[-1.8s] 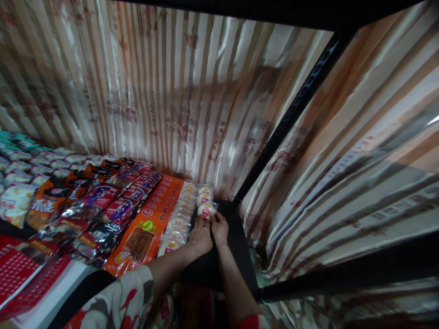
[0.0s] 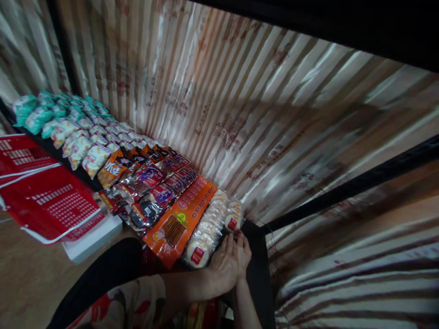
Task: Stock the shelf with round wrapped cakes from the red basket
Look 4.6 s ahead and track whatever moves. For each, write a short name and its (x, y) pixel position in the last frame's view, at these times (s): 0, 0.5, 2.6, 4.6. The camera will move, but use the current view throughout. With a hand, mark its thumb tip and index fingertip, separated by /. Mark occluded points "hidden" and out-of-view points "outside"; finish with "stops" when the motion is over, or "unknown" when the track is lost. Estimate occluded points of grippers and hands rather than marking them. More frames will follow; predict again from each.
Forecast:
left hand: (234, 261)/(237, 238) (217, 279)/(227, 250) (208, 251)/(214, 231) (215, 215)/(216, 210)
right hand: (240, 236)/(235, 232) (228, 237)/(225, 232) unknown

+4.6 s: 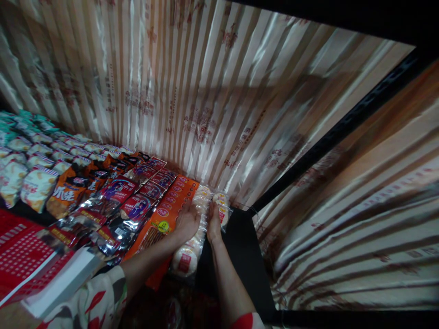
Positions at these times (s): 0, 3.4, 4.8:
round wrapped cake with red label: hidden (169, 326) (220, 293)
left hand: (197, 214)/(198, 207) outside/(164, 322) (210, 292)/(210, 288)
right hand: (219, 205)/(210, 199) (174, 321)/(172, 322) (230, 302)/(229, 286)

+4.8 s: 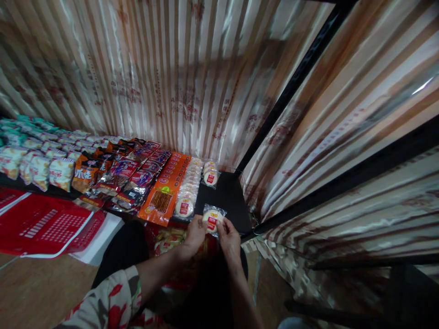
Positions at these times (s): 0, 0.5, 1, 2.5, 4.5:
round wrapped cake with red label: (213, 221) (216, 210) (215, 198) (212, 181) (209, 181)
left hand: (206, 222)/(206, 220) (211, 221)/(207, 208) (212, 215)/(209, 201) (215, 196)/(212, 189) unknown
right hand: (218, 221)/(219, 217) (222, 209)/(222, 208) (220, 197)/(220, 197) (216, 183)/(220, 182) (175, 260)/(173, 261)

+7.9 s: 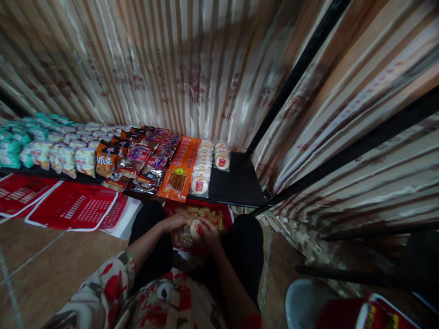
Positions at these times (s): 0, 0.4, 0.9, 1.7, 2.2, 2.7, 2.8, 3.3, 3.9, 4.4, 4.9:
round wrapped cake with red label: (197, 229) (200, 229) (207, 225) (222, 209) (230, 195) (229, 185) (229, 184) (227, 176) (225, 169) (224, 166) (223, 166)
left hand: (188, 225)/(187, 228) (192, 221)/(191, 223) (200, 215)/(199, 217) (214, 204)/(215, 203) (219, 194)/(222, 190) (223, 190)/(223, 182) (225, 189)/(223, 180) (227, 189)/(225, 175) (225, 182)/(223, 170) (225, 179)/(223, 168) (229, 176)/(227, 174)
right hand: (201, 224)/(197, 220) (204, 221)/(202, 219) (213, 219)/(212, 216) (229, 207)/(230, 206) (236, 194)/(237, 194) (235, 185)/(236, 184) (234, 183)/(235, 183) (232, 175)/(233, 175) (230, 168)/(230, 168) (229, 166)/(229, 166) (231, 172)/(233, 170)

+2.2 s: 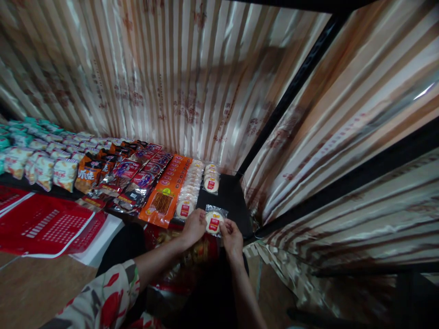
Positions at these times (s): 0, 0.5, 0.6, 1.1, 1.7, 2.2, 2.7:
round wrapped cake with red label: (214, 223) (215, 211) (214, 209) (213, 200) (212, 192) (211, 189) (211, 189)
left hand: (203, 221)/(207, 217) (208, 216)/(209, 207) (210, 215)/(209, 204) (212, 215)/(211, 199) (211, 207)/(211, 193) (211, 203)/(210, 190) (215, 200)/(214, 198)
right hand: (220, 222)/(222, 221) (220, 211)/(222, 210) (220, 209)/(221, 208) (219, 200)/(220, 199) (218, 191)/(218, 191) (216, 189)/(217, 189) (218, 196)/(220, 193)

